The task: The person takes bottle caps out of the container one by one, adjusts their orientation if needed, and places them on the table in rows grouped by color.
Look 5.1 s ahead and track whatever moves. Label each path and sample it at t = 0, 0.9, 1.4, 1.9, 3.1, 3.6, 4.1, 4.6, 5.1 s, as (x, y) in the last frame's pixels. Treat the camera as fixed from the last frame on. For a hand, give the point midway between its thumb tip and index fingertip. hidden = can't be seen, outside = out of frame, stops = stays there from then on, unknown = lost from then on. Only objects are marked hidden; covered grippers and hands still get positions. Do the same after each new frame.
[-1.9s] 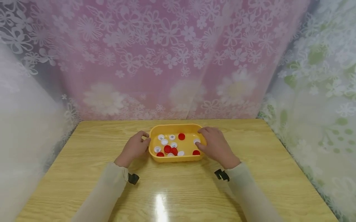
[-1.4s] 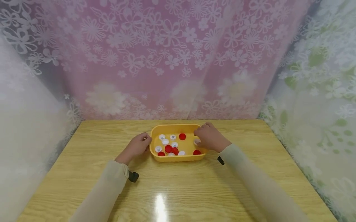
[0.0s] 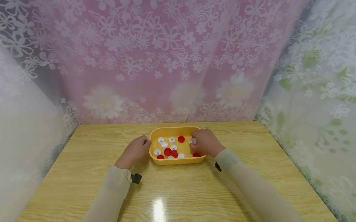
white bottle cap with green logo: (192, 141) (181, 138) (173, 145) (160, 176) (147, 181) stops
right hand: (197, 142) (182, 137) (176, 147) (163, 177) (151, 183) (169, 153) (179, 149) (178, 152) (180, 153)

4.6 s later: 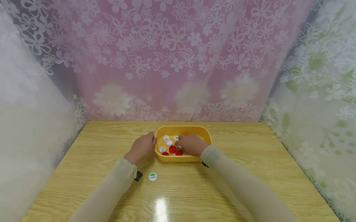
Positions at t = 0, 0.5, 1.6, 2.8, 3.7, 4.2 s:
white bottle cap with gray code: (179, 147) (179, 147) (178, 149) (166, 177) stops
right hand: (183, 150) (185, 151) (180, 150) (172, 179) (183, 143) (184, 142)

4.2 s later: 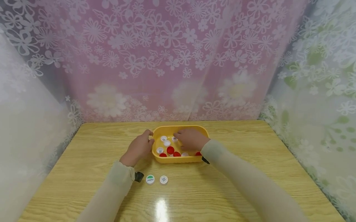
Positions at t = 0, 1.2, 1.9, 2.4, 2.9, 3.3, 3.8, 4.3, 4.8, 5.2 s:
white bottle cap with dark square code: (175, 139) (180, 143) (181, 142) (179, 139) (184, 151) (178, 171) (175, 180) stops
right hand: (181, 142) (186, 146) (186, 143) (182, 140) (187, 153) (183, 172) (179, 182) (176, 182) (177, 182) (183, 162)

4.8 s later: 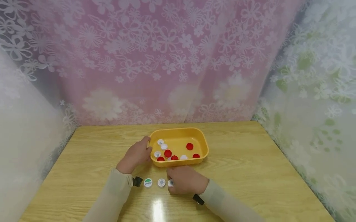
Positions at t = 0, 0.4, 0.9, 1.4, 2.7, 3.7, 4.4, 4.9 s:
plain white bottle cap: (184, 157) (184, 157) (184, 157) (183, 155) (183, 179) stops
right hand: (175, 184) (180, 165) (190, 149) (189, 155) (190, 182) (189, 181) (187, 174) (188, 165)

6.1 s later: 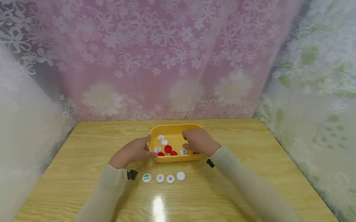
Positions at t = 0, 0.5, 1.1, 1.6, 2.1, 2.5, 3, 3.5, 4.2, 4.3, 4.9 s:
white bottle cap with dark lettering: (184, 152) (182, 150) (182, 151) (182, 148) (183, 167) (187, 170) (185, 174) (187, 175) stops
right hand: (189, 145) (187, 151) (187, 152) (187, 149) (187, 168) (191, 170) (191, 176) (193, 177) (192, 176) (189, 175) (168, 140)

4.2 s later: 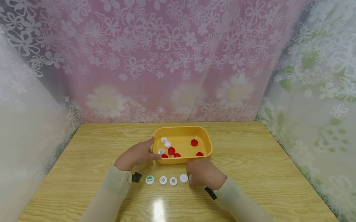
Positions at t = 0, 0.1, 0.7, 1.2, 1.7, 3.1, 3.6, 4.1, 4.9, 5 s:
white bottle cap with faint print: (167, 144) (167, 144) (167, 144) hidden hidden (162, 169) (155, 200) (153, 202) (148, 196) (148, 196)
right hand: (195, 178) (192, 177) (171, 142) (172, 148) (172, 150) (163, 175) (158, 204) (157, 204) (155, 201) (155, 200)

